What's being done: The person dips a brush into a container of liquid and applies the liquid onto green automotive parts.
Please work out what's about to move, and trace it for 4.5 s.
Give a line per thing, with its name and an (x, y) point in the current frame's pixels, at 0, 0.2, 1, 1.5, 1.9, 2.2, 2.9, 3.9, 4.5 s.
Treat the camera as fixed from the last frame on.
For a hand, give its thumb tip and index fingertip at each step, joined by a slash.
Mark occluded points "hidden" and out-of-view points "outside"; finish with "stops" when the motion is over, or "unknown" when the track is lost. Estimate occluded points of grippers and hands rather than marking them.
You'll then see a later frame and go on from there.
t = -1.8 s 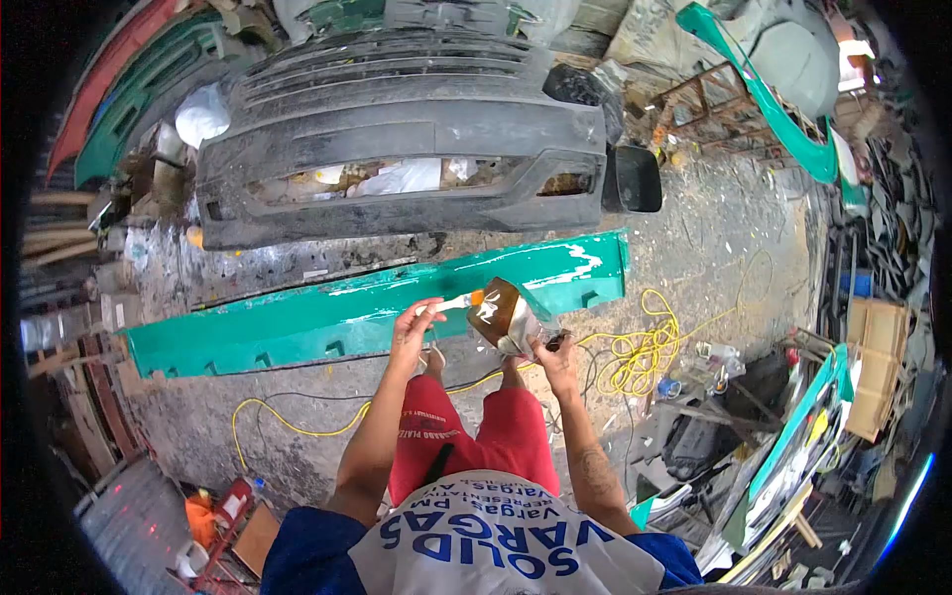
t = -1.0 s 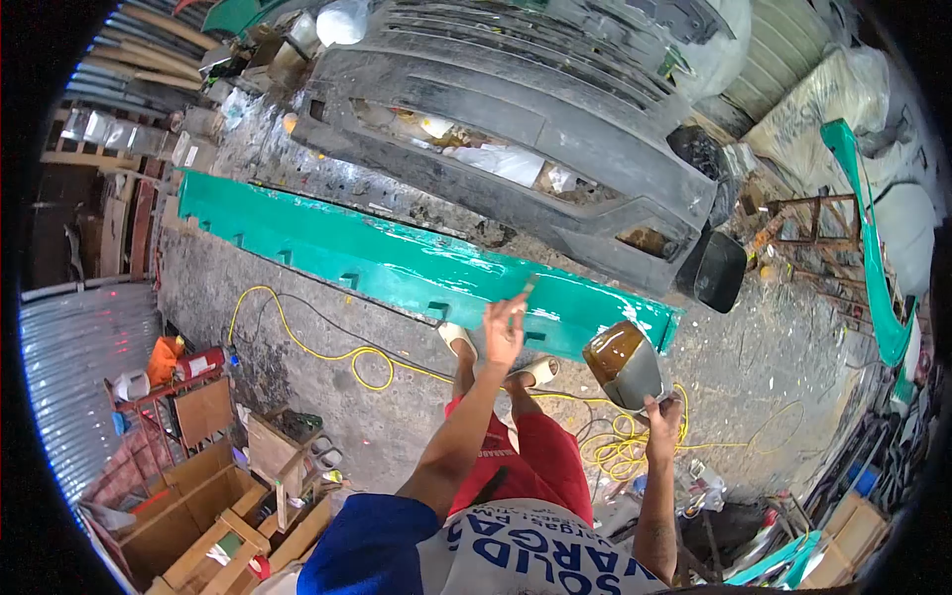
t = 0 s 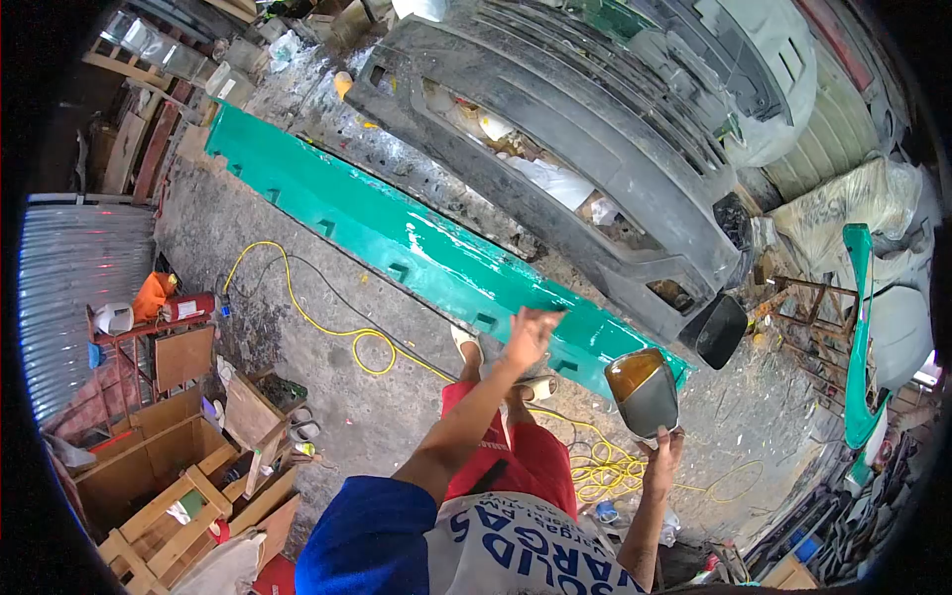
small paintbrush with pale handle: (550, 317) (492, 276) (464, 263) (458, 280) (404, 249) (419, 259) (577, 350) (492, 302) (581, 349)
cut-open metal can of amber liquid: (643, 393) (636, 388) (609, 369) (604, 372) (602, 373) (612, 383) (658, 412) (647, 388) (696, 417)
left hand: (554, 322)/(559, 318) (485, 276)/(493, 273) (459, 267)/(469, 262) (465, 299)/(467, 287) (389, 248)/(400, 246) (428, 272)/(428, 257) (576, 360)/(583, 349) (489, 304)/(492, 299) (579, 351)/(582, 347)
right hand: (662, 430)/(669, 422) (655, 425)/(664, 418) (630, 410)/(639, 402) (626, 411)/(636, 404) (625, 412)/(633, 403) (635, 425)/(638, 417) (669, 438)/(679, 433) (661, 415)/(667, 410) (712, 446)/(716, 437)

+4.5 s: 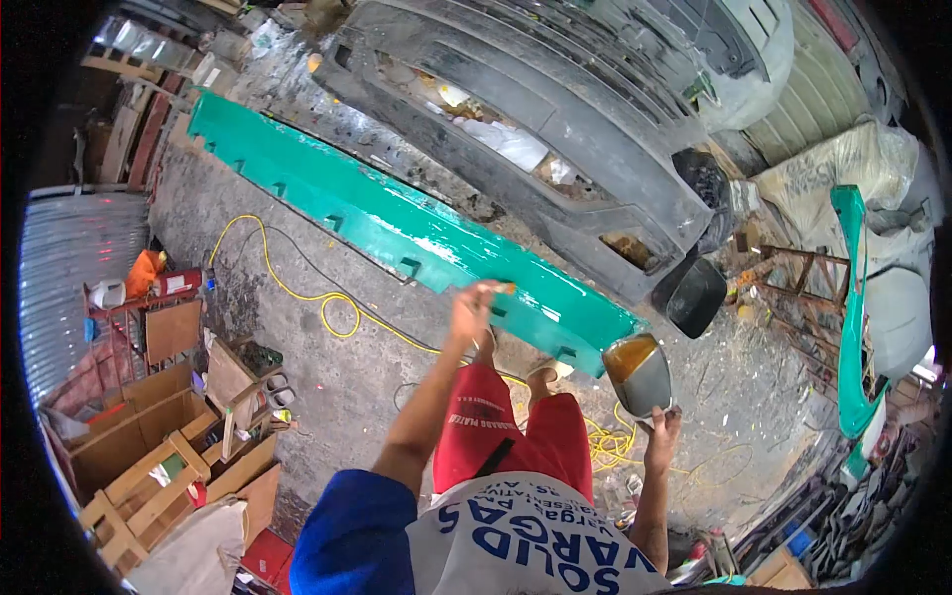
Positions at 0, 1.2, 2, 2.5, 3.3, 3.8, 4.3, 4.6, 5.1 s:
small paintbrush with pale handle: (495, 289) (485, 278) (468, 256) (441, 236) (591, 342) (637, 363) (611, 325) (619, 334) (579, 316)
cut-open metal can of amber liquid: (638, 375) (655, 396) (648, 392) (619, 374) (647, 368) (657, 366) (676, 348) (672, 337) (672, 336)
left hand: (490, 290)/(498, 287) (486, 288)/(491, 281) (472, 270)/(472, 270) (430, 242)/(437, 242) (574, 354)/(579, 343) (627, 365)/(632, 358) (605, 329)/(608, 322) (608, 338)/(612, 332) (578, 333)/(576, 324)
right hand: (656, 410)/(666, 401) (674, 426)/(683, 413) (670, 422)/(680, 406) (646, 402)/(659, 386) (667, 396)/(677, 390) (679, 391)/(692, 378) (697, 369)/(708, 361) (691, 355)/(700, 347) (692, 354)/(701, 341)

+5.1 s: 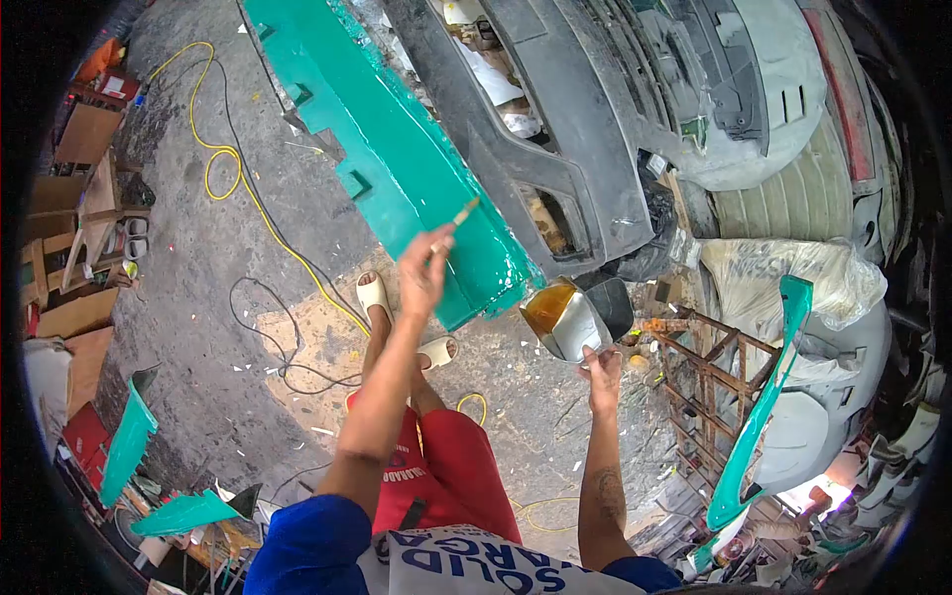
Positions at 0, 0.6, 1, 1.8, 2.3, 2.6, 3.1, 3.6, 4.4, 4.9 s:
small paintbrush with pale handle: (460, 220) (497, 298) (499, 285) (470, 301) (495, 270) (495, 264) (466, 298) (453, 270) (473, 291) (542, 327)
cut-open metal can of amber liquid: (567, 321) (565, 322) (564, 322) (565, 323) (562, 324) (561, 325) (560, 325) (561, 331) (560, 341) (564, 347)
left hand: (449, 243)/(451, 231) (495, 307)/(500, 296) (487, 292)/(490, 287) (459, 300)/(468, 299) (485, 265)/(490, 264) (479, 288)/(495, 271) (459, 304)/(472, 295) (440, 271)/(453, 268) (459, 289)/(465, 287) (532, 329)/(544, 321)
right hand: (586, 351)/(600, 343) (585, 353)/(598, 346) (584, 353)/(600, 345) (585, 353)/(601, 348) (583, 356)/(597, 348) (583, 359)/(595, 352) (583, 358)/(593, 350) (583, 365)/(595, 356) (581, 374)/(595, 365) (583, 385)/(603, 374)

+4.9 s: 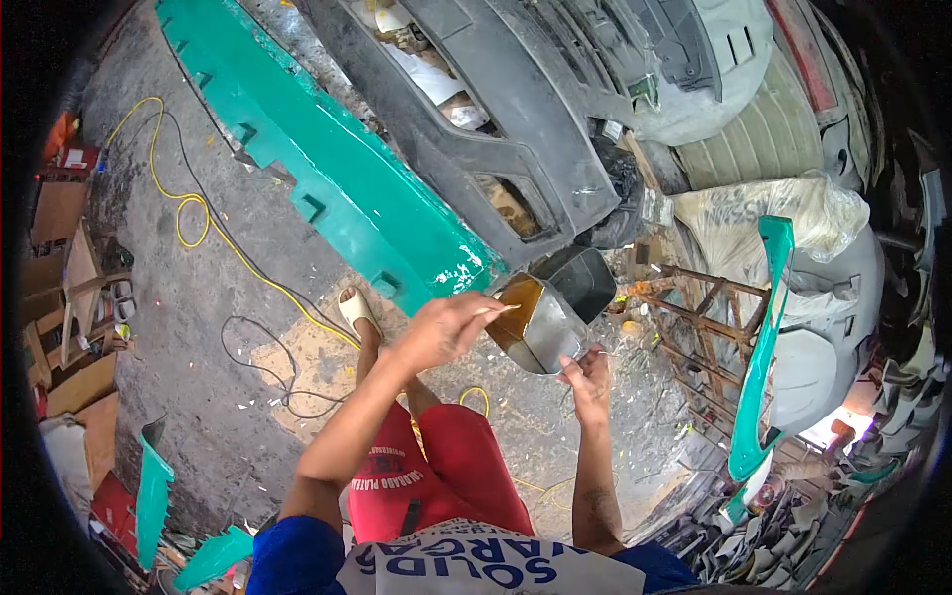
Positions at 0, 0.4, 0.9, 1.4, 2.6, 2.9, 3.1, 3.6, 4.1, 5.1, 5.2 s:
small paintbrush with pale handle: (500, 309) (451, 269) (394, 209) (402, 213) (385, 193) (334, 145) (309, 120) (247, 74) (352, 159) (419, 219) (450, 251)
cut-open metal can of amber liquid: (535, 326) (528, 312) (550, 330) (552, 333) (560, 319) (537, 281) (504, 254) (513, 263) (547, 295) (572, 323) (575, 330)
left hand: (490, 313)/(500, 303) (437, 273)/(445, 268) (392, 229)/(390, 215) (391, 225)/(398, 215) (377, 198)/(383, 190) (323, 148)/(332, 144) (296, 125)/(306, 120) (243, 85)/(247, 76) (354, 190)/(355, 165) (423, 249)/(428, 226) (448, 281)/(456, 261)
right hand: (560, 360)/(581, 345) (557, 348)/(570, 337) (582, 363)/(590, 356) (584, 366)/(593, 359) (598, 355)/(599, 352) (581, 322)/(579, 325) (544, 292)/(559, 289) (550, 303)/(563, 298) (593, 340)/(593, 335) (617, 369)/(616, 360) (620, 375)/(618, 362)

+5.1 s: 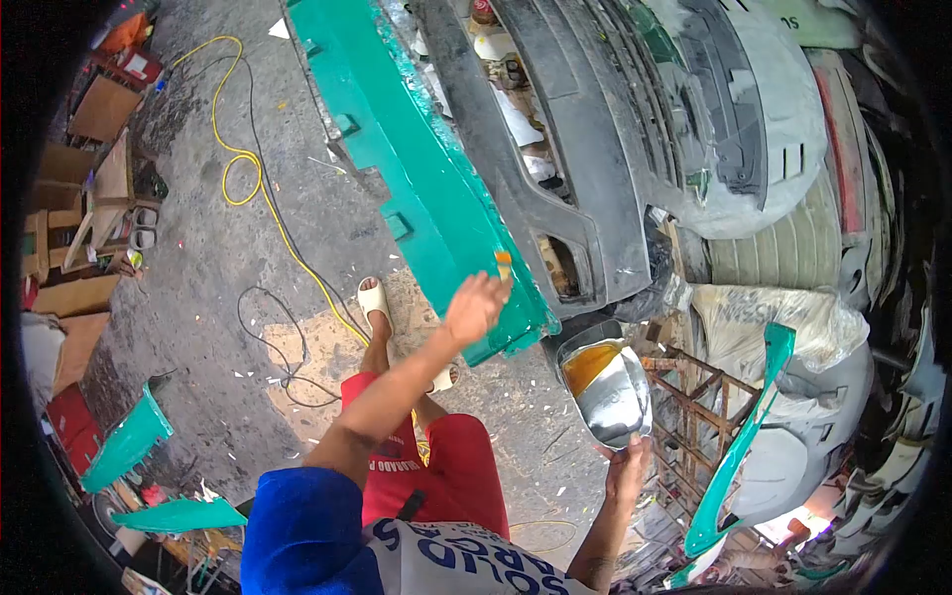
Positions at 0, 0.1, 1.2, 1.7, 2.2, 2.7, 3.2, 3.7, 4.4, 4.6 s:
small paintbrush with pale handle: (504, 272) (520, 306) (495, 257) (452, 191) (431, 141) (413, 126) (373, 53) (414, 118) (500, 300) (541, 347)
cut-open metal can of amber liquid: (607, 393) (608, 398) (596, 422) (572, 404) (542, 383) (522, 357) (538, 372) (530, 360) (548, 388) (545, 378)
left hand: (500, 299)/(511, 282) (511, 332)/(523, 316) (492, 255)/(496, 250) (453, 214)/(458, 205) (426, 137)/(434, 140) (413, 152)/(422, 143) (378, 58)/(382, 62) (413, 117)/(421, 122) (496, 310)/(507, 301) (535, 344)/(543, 340)
right hand: (636, 437)/(633, 429) (637, 442)/(634, 431) (621, 461)/(622, 448) (597, 446)/(600, 434) (571, 427)/(581, 419) (552, 403)/(566, 397) (565, 420)/(571, 415) (556, 410)/(565, 408) (560, 423)/(565, 422) (555, 407)/(566, 410)

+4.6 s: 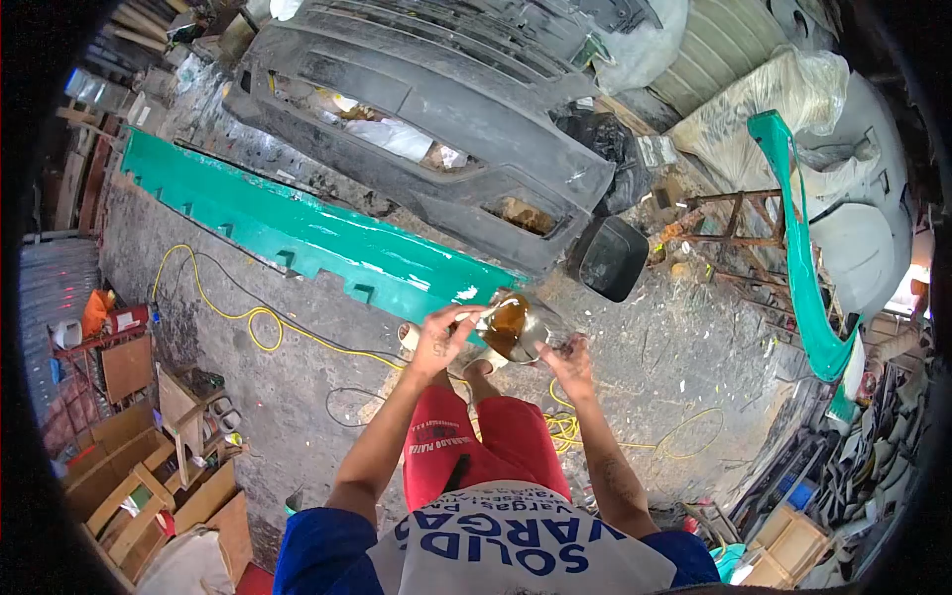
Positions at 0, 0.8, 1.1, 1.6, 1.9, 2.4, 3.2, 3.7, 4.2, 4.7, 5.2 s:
small paintbrush with pale handle: (480, 314) (387, 271) (468, 292) (457, 295) (412, 272) (461, 291) (456, 304) (478, 319) (336, 254) (229, 214) (316, 238)
cut-open metal can of amber liquid: (519, 327) (540, 332) (572, 350) (590, 371) (592, 373) (595, 375) (593, 374) (581, 367) (547, 347) (467, 298) (432, 287)
left hand: (473, 315)/(479, 308) (386, 273)/(391, 265) (457, 290)/(459, 285) (459, 312)/(461, 301) (400, 275)/(406, 269) (465, 311)/(468, 297) (448, 312)/(453, 302) (480, 325)/(485, 317) (325, 250)/(331, 247) (229, 212)/(233, 209) (318, 246)/(323, 238)
right hand: (537, 346)/(560, 340) (569, 356)/(582, 346) (601, 378)/(613, 369) (620, 400)/(629, 386) (622, 400)/(630, 385) (623, 402)/(632, 386) (621, 401)/(633, 386) (616, 392)/(626, 377) (585, 373)/(600, 357) (495, 329)/(514, 316) (449, 322)/(474, 311)

